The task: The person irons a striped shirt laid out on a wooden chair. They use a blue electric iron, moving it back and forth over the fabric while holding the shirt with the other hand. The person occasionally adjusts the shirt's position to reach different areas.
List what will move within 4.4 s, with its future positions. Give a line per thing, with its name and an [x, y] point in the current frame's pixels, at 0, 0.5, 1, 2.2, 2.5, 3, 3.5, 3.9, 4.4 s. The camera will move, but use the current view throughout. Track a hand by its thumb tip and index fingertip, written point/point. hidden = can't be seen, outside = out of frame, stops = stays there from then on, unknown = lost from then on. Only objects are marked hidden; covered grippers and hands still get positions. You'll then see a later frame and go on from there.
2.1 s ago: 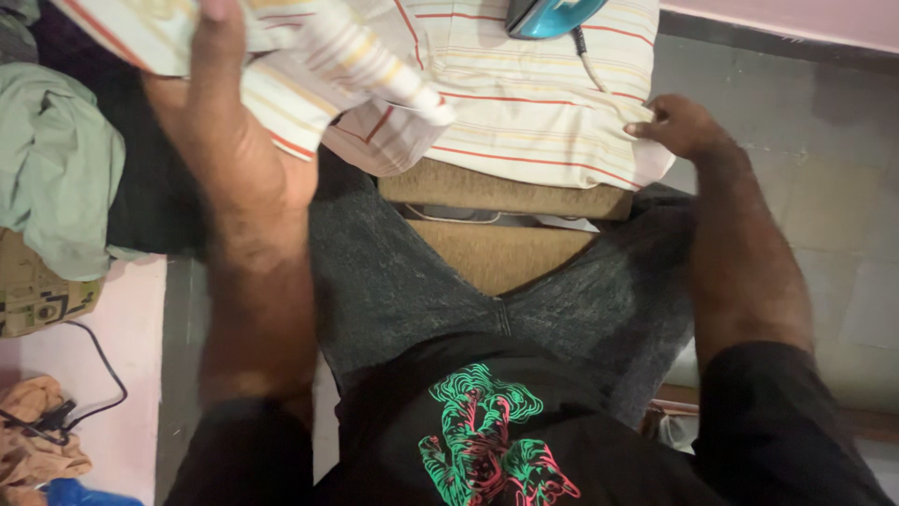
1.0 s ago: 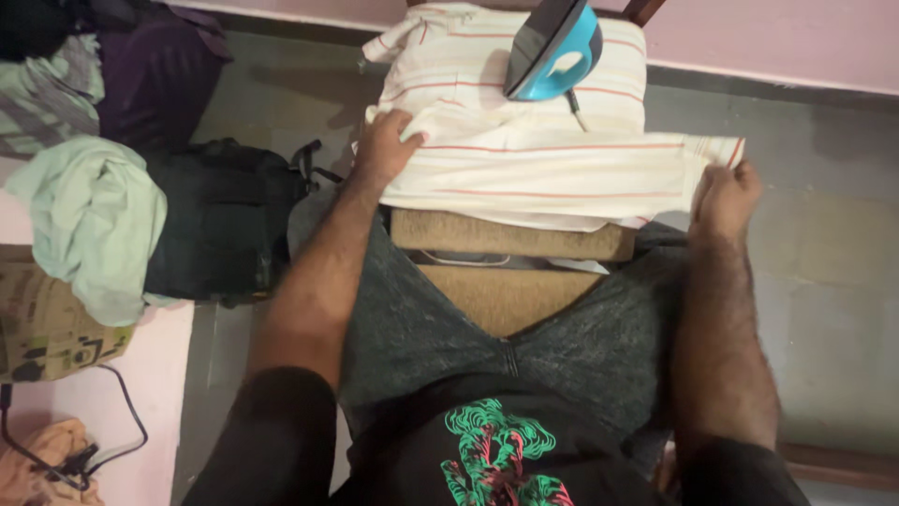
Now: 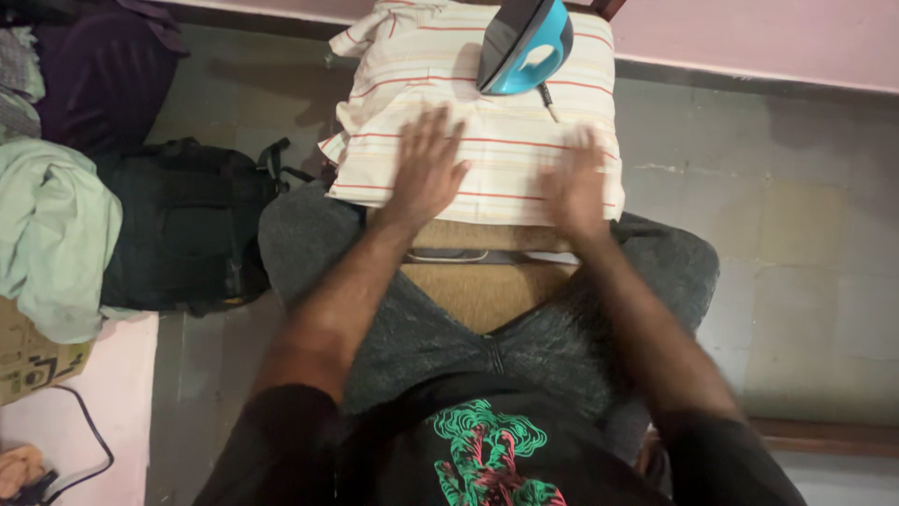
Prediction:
blue electric iron: [525, 45] [525, 45] [525, 45] [838, 125] [707, 99] [443, 156] [557, 169] [620, 191] [576, 181]
left hand: [469, 168]/[461, 123] [483, 169]/[469, 118] [463, 155]/[425, 106] [449, 148]/[409, 100] [440, 140]/[406, 99] [389, 125]/[381, 94] [475, 165]/[454, 111] [453, 147]/[421, 103] [383, 147]/[347, 126]
right hand: [547, 171]/[566, 142] [521, 174]/[548, 134] [618, 161]/[625, 161] [841, 152]/[877, 130] [748, 115]/[750, 107] [445, 163]/[459, 147] [575, 162]/[598, 139] [649, 181]/[654, 168] [590, 179]/[605, 145]

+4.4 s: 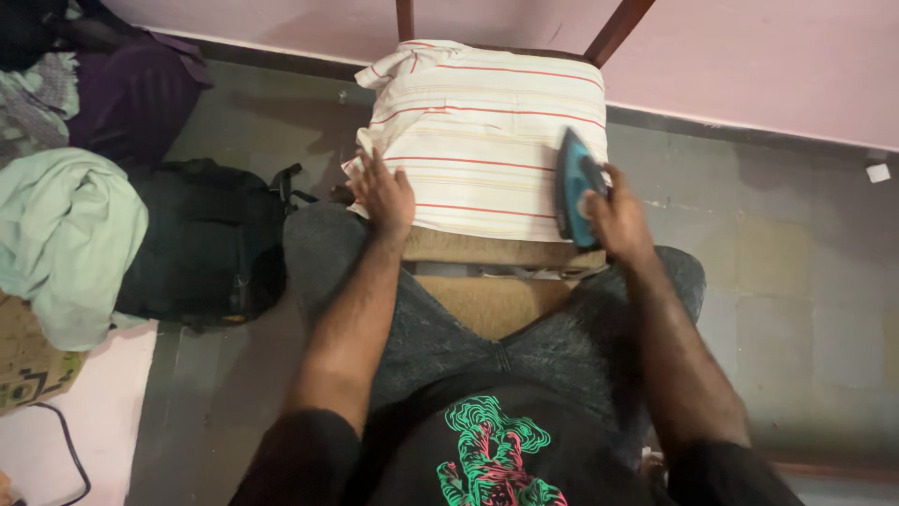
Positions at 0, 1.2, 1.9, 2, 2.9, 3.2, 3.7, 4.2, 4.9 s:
white striped shirt: [485, 141] [497, 128] [494, 132] [494, 130] [499, 134] [500, 136] [498, 135] stops
blue electric iron: [579, 190] [457, 145] [455, 139] [456, 141] [462, 136] [464, 143] [464, 149] [466, 146] [460, 158]
left hand: [403, 167]/[371, 147] [412, 136]/[403, 138] [411, 134]/[401, 141] [412, 135]/[401, 142] [431, 116]/[425, 118] [429, 119]/[426, 119] [442, 113]/[426, 113] [424, 129]/[435, 108] [424, 137]/[429, 112]
right hand: [589, 197]/[601, 170] [460, 135]/[459, 113] [458, 124]/[466, 108] [458, 125]/[462, 106] [468, 124]/[476, 108] [470, 137]/[477, 120] [468, 140]/[475, 123] [467, 134]/[477, 118] [465, 153]/[467, 131]

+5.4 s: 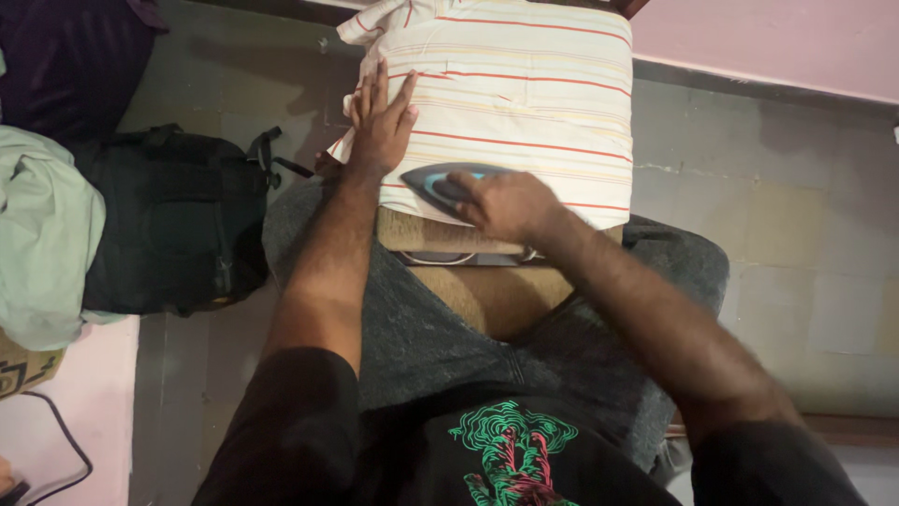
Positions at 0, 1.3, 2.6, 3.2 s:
blue electric iron: [457, 191] [505, 181] [544, 174] [521, 165]
left hand: [415, 110]/[415, 73] [409, 179]/[393, 166] [442, 120]/[424, 85] [466, 143]/[447, 100]
right hand: [455, 210]/[455, 175] [511, 171]/[530, 134] [556, 186]/[579, 140] [535, 166]/[547, 128]

